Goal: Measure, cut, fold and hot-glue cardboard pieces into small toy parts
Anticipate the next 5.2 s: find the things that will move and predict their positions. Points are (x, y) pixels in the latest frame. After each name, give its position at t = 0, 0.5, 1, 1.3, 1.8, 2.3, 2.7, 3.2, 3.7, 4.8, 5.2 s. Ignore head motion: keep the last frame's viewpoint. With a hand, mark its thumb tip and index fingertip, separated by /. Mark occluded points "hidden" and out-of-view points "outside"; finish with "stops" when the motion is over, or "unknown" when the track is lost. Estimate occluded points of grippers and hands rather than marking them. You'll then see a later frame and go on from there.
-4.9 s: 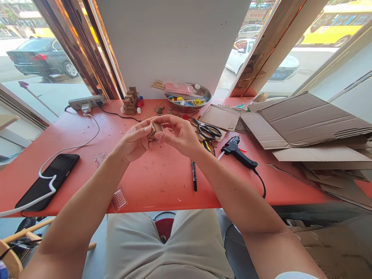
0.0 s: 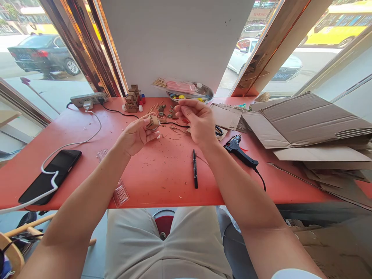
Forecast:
small folded cardboard piece: (153, 122) (153, 126) (154, 131) (154, 135) (160, 130) (164, 125) (164, 125) (164, 127) (162, 127) (157, 126) (158, 127)
left hand: (152, 119)/(152, 116) (151, 119)/(160, 117) (152, 123)/(159, 123) (153, 125)/(158, 127) (155, 116)/(161, 121) (165, 127)/(162, 121) (166, 128)/(162, 124) (165, 128)/(162, 125) (163, 128)/(157, 121) (160, 121)/(152, 123) (161, 122)/(153, 123)
right hand: (175, 105)/(174, 102) (181, 94)/(183, 116) (156, 137)/(149, 119) (155, 140)/(151, 129) (162, 138)/(160, 127) (162, 133)/(164, 124) (161, 132)/(164, 124) (161, 134)/(161, 125) (160, 136)/(159, 125) (151, 131)/(152, 123) (152, 130)/(152, 123)

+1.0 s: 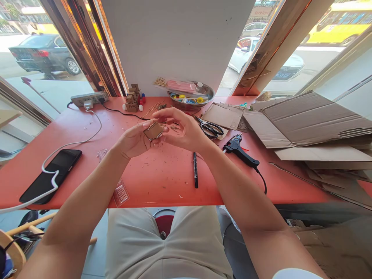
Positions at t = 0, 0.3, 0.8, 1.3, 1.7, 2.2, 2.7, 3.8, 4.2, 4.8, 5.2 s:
small folded cardboard piece: (154, 131) (154, 134) (160, 129) (165, 124) (164, 124) (164, 127) (163, 127) (157, 126) stops
left hand: (152, 122)/(160, 122) (154, 124)/(159, 127) (155, 115)/(162, 120) (165, 126)/(163, 120) (167, 127)/(163, 123) (166, 128)/(163, 125) (163, 127)/(158, 121) (161, 120)/(153, 122) (161, 121)/(153, 122) (160, 120)/(153, 119) (158, 122)/(153, 118)
right hand: (157, 137)/(150, 119) (155, 139)/(152, 129) (162, 138)/(161, 127) (163, 132)/(164, 123) (162, 132)/(165, 123) (161, 134)/(162, 125) (161, 135)/(160, 124) (151, 130)/(153, 123) (152, 129)/(152, 122) (150, 128)/(153, 123) (148, 128)/(154, 121)

